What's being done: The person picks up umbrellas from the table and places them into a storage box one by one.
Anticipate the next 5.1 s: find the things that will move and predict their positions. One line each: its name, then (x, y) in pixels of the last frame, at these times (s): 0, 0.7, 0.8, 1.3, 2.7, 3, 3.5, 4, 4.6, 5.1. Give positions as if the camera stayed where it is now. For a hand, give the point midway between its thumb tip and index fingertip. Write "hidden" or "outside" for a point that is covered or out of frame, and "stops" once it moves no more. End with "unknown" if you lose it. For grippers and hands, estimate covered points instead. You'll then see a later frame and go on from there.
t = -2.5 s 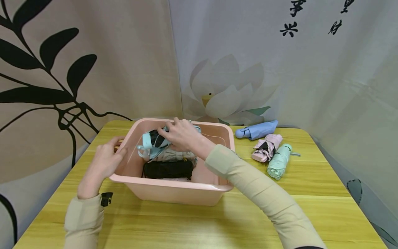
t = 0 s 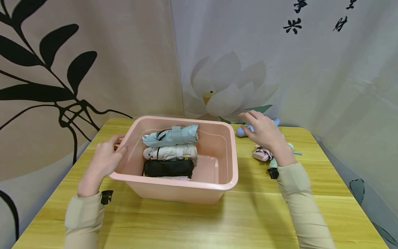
mint green folded umbrella: (277, 160) (277, 160) (277, 160) (280, 161) (282, 168) (281, 167) (278, 164) (277, 157) (273, 148) (269, 141)
right hand: (237, 122) (274, 145) (276, 149) (279, 160) (273, 168) (271, 167) (270, 164) (270, 157) (267, 149) (262, 142)

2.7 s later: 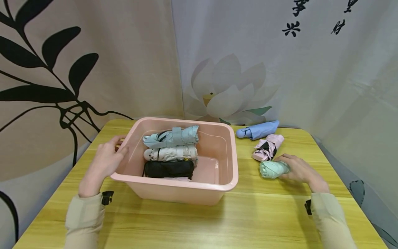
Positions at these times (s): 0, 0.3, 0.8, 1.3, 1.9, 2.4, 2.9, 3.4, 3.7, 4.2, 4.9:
mint green folded umbrella: (282, 169) (280, 168) (278, 165) (276, 158) (273, 148) (268, 141) (262, 133) (247, 123) (237, 118) (220, 114) (190, 118)
right hand: (272, 169) (271, 168) (269, 165) (270, 158) (266, 150) (262, 143) (258, 134) (243, 125) (232, 120) (213, 115) (184, 119)

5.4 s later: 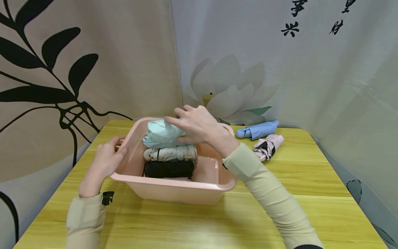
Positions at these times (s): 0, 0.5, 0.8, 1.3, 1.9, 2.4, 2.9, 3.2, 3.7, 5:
mint green folded umbrella: (175, 129) (173, 136) (173, 138) (174, 142) (174, 148) (175, 168) (184, 174) stops
right hand: (168, 130) (165, 138) (163, 141) (163, 147) (162, 151) (159, 156) (164, 145) (178, 129) (220, 120) (262, 150)

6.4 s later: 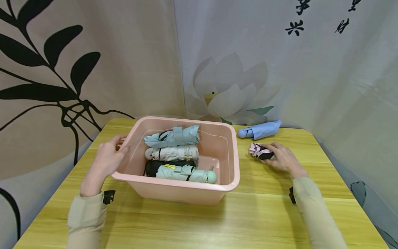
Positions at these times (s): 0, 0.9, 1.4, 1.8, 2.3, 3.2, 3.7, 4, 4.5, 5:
pink and black folded umbrella: (268, 153) (266, 140) (264, 132) (259, 126) (253, 118) (230, 108) (209, 110) (196, 112) (178, 121) (172, 131)
right hand: (259, 153) (259, 141) (256, 135) (253, 129) (247, 122) (223, 112) (202, 113) (189, 115) (171, 125) (164, 134)

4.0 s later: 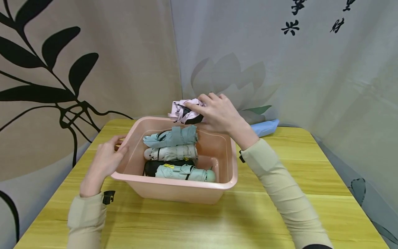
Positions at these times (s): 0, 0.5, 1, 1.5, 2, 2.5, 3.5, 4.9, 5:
pink and black folded umbrella: (193, 112) (176, 121) (170, 131) (170, 138) (172, 146) (174, 152) (186, 157) stops
right hand: (187, 115) (169, 125) (162, 134) (162, 141) (161, 148) (161, 151) (208, 118) (250, 132) (250, 133)

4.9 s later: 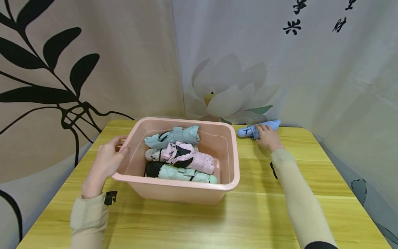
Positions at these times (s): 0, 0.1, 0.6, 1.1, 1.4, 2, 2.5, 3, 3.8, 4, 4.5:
periwinkle blue folded umbrella: (259, 129) (260, 130) (262, 132) (264, 134) (266, 136) (269, 141) (269, 144) (268, 145) (266, 135) (266, 132) (265, 126)
right hand: (252, 133) (252, 133) (253, 134) (256, 135) (258, 136) (258, 141) (258, 143) (256, 143) (255, 134) (255, 131) (253, 124)

